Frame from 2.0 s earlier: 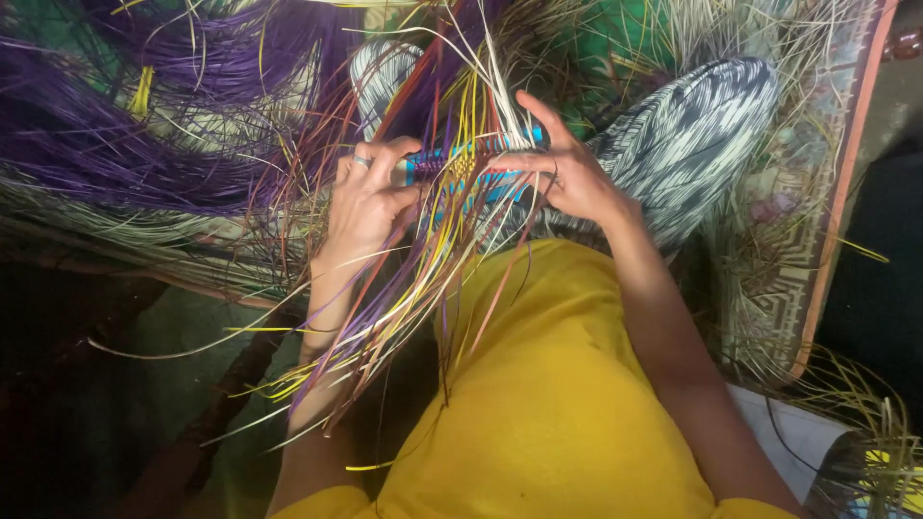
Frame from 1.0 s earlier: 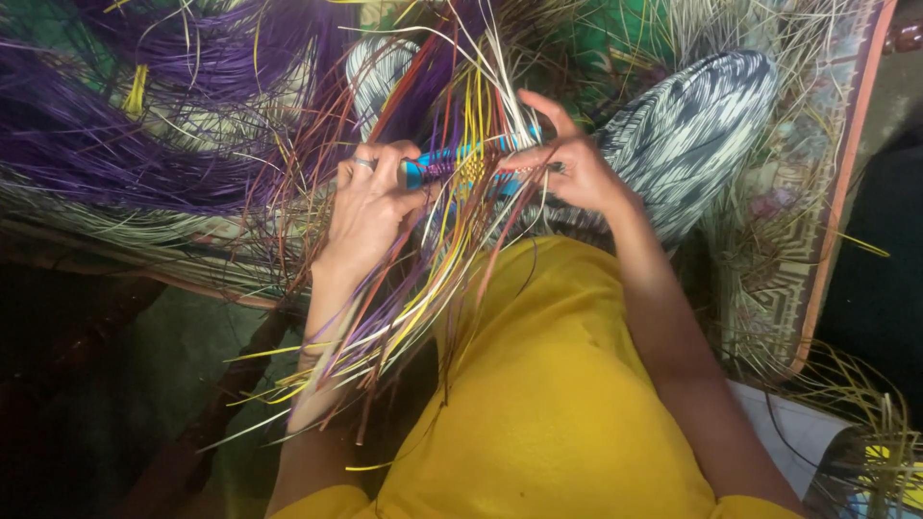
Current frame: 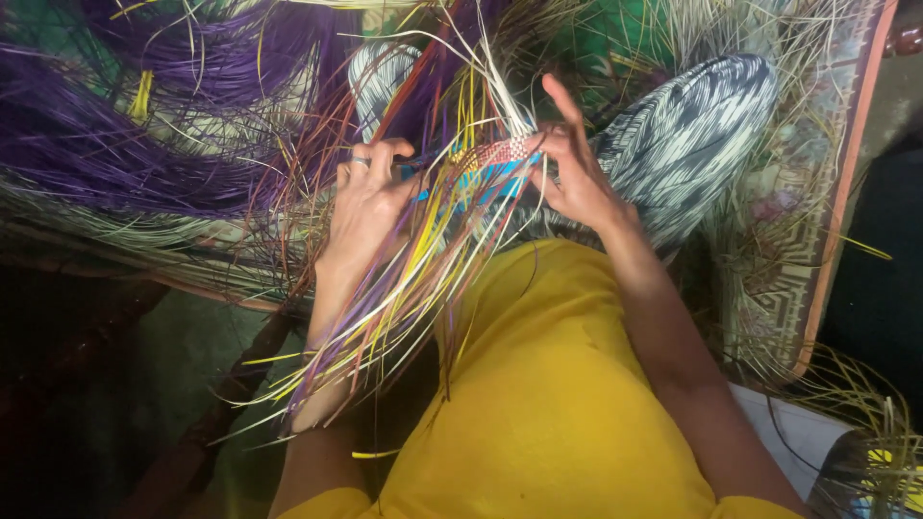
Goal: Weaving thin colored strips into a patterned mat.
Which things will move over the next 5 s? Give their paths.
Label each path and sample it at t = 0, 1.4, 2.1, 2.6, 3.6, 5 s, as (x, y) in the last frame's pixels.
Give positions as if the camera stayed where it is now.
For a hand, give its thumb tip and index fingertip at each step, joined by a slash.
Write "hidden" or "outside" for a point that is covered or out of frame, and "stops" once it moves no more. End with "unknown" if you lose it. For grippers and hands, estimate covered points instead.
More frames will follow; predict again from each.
left hand: (415, 195)/(425, 178) (429, 190)/(426, 182) (421, 209)/(435, 185) (426, 210)/(443, 190) (417, 189)/(420, 183) (409, 185)/(410, 194)
right hand: (520, 159)/(526, 137) (529, 172)/(505, 153) (528, 177)/(515, 162) (525, 181)/(520, 163) (524, 185)/(519, 165) (517, 187)/(508, 173)

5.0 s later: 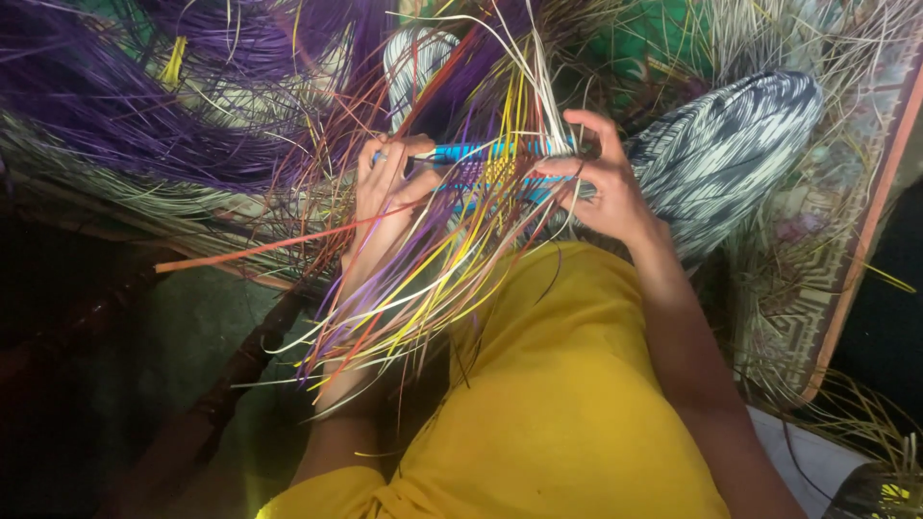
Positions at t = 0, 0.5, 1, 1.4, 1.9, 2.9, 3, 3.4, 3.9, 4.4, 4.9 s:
blue card loom with woven colored strips: (498, 173) (498, 172) (499, 170) (497, 170) (497, 170) (496, 168) (494, 167) (489, 163) (487, 165) (481, 162) (480, 162)
right hand: (546, 182)/(538, 166) (546, 181)/(538, 165) (548, 178)/(538, 163) (549, 178)/(537, 162) (548, 178)/(537, 161) (547, 175)/(534, 162) (553, 177)/(532, 165) (553, 177)/(514, 161) (532, 184)/(515, 165) (523, 180)/(506, 160) (526, 173)/(508, 156)

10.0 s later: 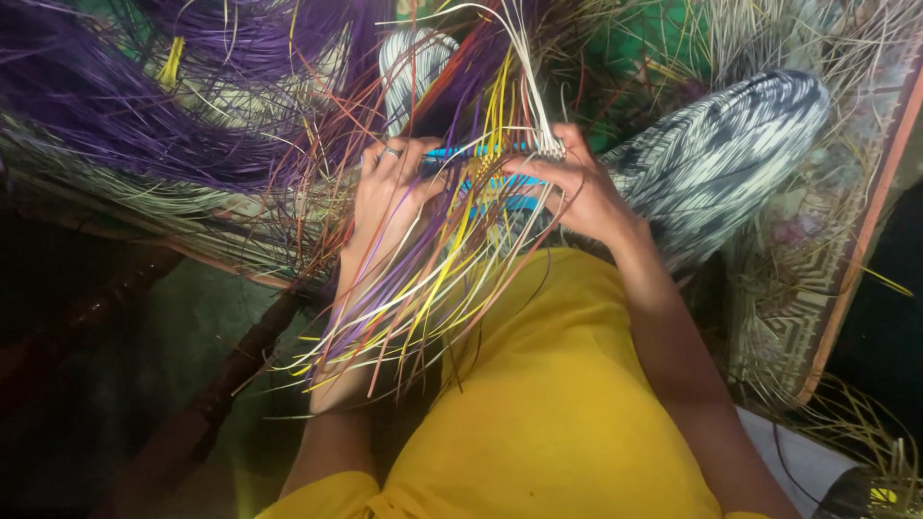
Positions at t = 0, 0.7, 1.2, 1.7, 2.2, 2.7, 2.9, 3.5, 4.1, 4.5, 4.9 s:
left hand: (442, 179)/(435, 183) (443, 178)/(442, 178) (439, 177)/(443, 179) (439, 184)/(439, 186) (441, 193)/(447, 171) (443, 191)/(455, 189) (445, 193)/(454, 182) (452, 189)/(444, 157) (454, 183)/(445, 152) (441, 176)/(434, 184) (438, 182)/(415, 144)
right hand: (521, 187)/(507, 168) (523, 185)/(505, 165) (521, 184)/(503, 164) (528, 187)/(515, 167) (529, 190)/(524, 167) (533, 185)/(531, 165) (532, 188)/(527, 167) (536, 185)/(514, 171) (530, 182)/(523, 159) stops

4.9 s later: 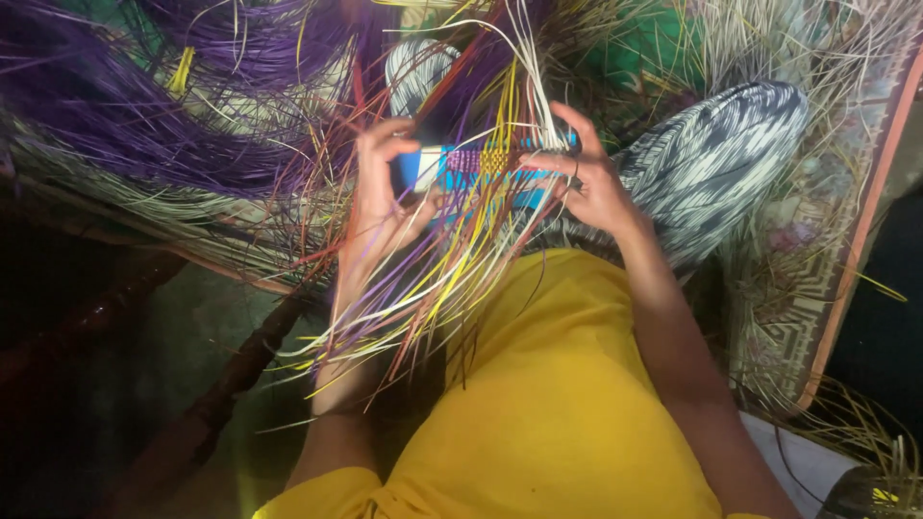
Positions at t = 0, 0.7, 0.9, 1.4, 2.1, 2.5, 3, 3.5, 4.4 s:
blue card loom with woven colored strips: (487, 167) (490, 172) (489, 171) (482, 167) (466, 168) (471, 174) (472, 172) stops
left hand: (439, 180)/(418, 141) (443, 191)/(451, 172) (434, 192)/(449, 160) (441, 186)/(445, 154) (194, 98)/(194, 66) (516, 149)/(542, 104) (530, 102)/(535, 99) (523, 169)/(543, 166) (458, 300)/(473, 270)

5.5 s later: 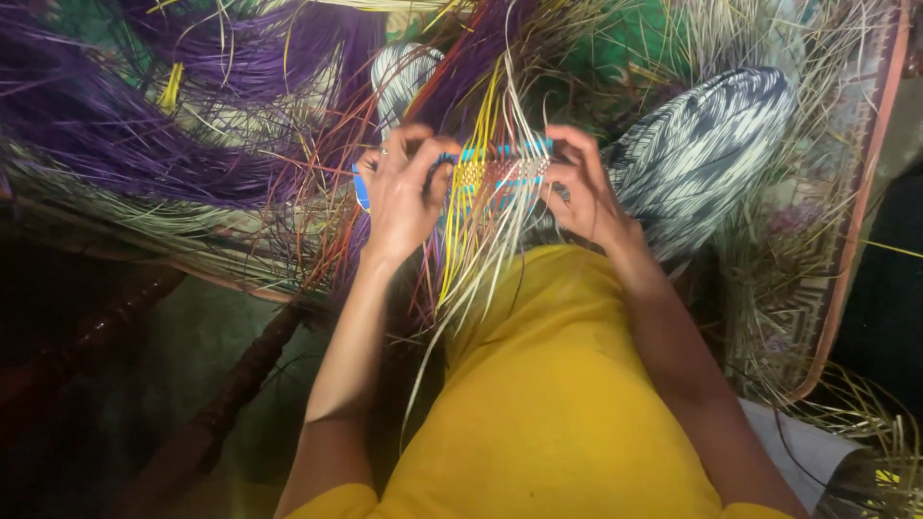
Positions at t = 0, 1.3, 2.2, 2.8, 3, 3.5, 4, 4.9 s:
left hand: (451, 170)/(456, 154) (492, 178)/(490, 158) (497, 193)/(502, 163) (485, 199)/(471, 177) (488, 204)/(467, 178) (484, 194)/(486, 168) (433, 175)/(453, 164) (478, 198)/(476, 155)
right hand: (533, 179)/(538, 172) (531, 172)/(524, 150) (528, 182)/(521, 161) (528, 184)/(519, 161) (529, 181)/(517, 162) (524, 184)/(511, 162) (540, 178)/(503, 169) (537, 181)/(503, 158)

